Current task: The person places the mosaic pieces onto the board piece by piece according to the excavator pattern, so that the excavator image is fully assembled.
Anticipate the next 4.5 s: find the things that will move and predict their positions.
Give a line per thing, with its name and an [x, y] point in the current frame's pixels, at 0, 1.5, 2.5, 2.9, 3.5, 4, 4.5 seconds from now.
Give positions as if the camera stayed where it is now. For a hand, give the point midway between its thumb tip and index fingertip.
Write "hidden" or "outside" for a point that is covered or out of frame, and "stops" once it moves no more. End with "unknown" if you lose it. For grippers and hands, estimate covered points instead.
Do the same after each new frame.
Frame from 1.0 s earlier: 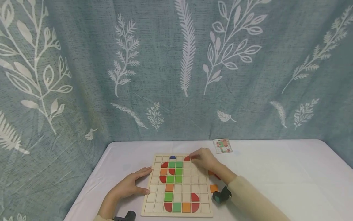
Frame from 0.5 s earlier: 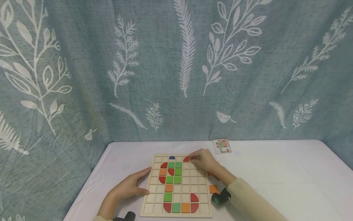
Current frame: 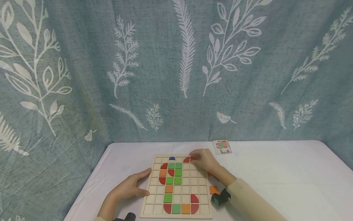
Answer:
orange square tile: hidden [216, 166] [210, 164] [187, 164] stops
right hand: [183, 157] [210, 162] [201, 162] [181, 162] [179, 166] [179, 166] [189, 157]

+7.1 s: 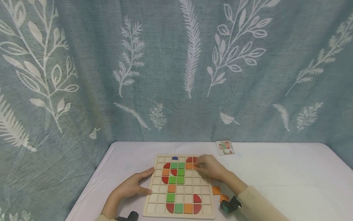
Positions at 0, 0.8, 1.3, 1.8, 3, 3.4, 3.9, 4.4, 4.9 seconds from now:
orange square tile: [214, 175] [214, 175] [214, 175] [213, 175] [210, 173] [193, 174] [188, 173] stops
right hand: [187, 166] [188, 163] [203, 165] [204, 172] [201, 170] [184, 171] [179, 171] stops

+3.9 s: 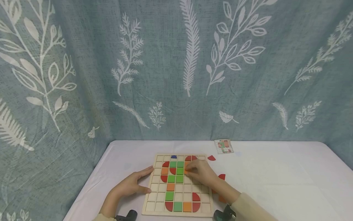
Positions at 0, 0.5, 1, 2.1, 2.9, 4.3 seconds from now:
orange square tile: [215, 189] [215, 189] [215, 189] [215, 189] [220, 183] [195, 171]
right hand: [178, 169] [178, 172] [179, 170] [204, 184] [209, 181] [186, 172]

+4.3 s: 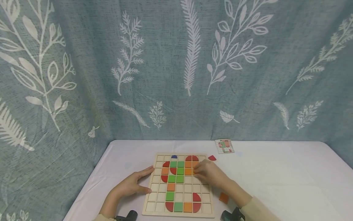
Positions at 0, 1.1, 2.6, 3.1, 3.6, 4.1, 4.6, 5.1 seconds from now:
red quarter-circle tile: [212, 158] [212, 158] [194, 174] [188, 178] stops
right hand: [187, 172] [206, 157] [183, 173] [178, 176] [179, 177] [183, 175] [212, 174] [211, 174]

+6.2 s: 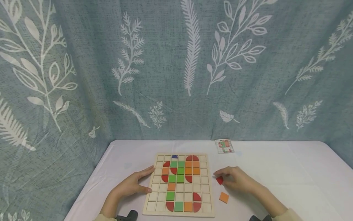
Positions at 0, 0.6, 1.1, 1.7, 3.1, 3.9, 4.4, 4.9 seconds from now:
orange square tile: [224, 198] [224, 198] [224, 198] [224, 198] [224, 196] [194, 164] [182, 157] hidden
red quarter-circle tile: [220, 180] [216, 178] [196, 179] stops
right hand: [211, 176] [205, 176] [188, 179] [187, 178] [211, 192] [185, 164] [174, 156] unknown

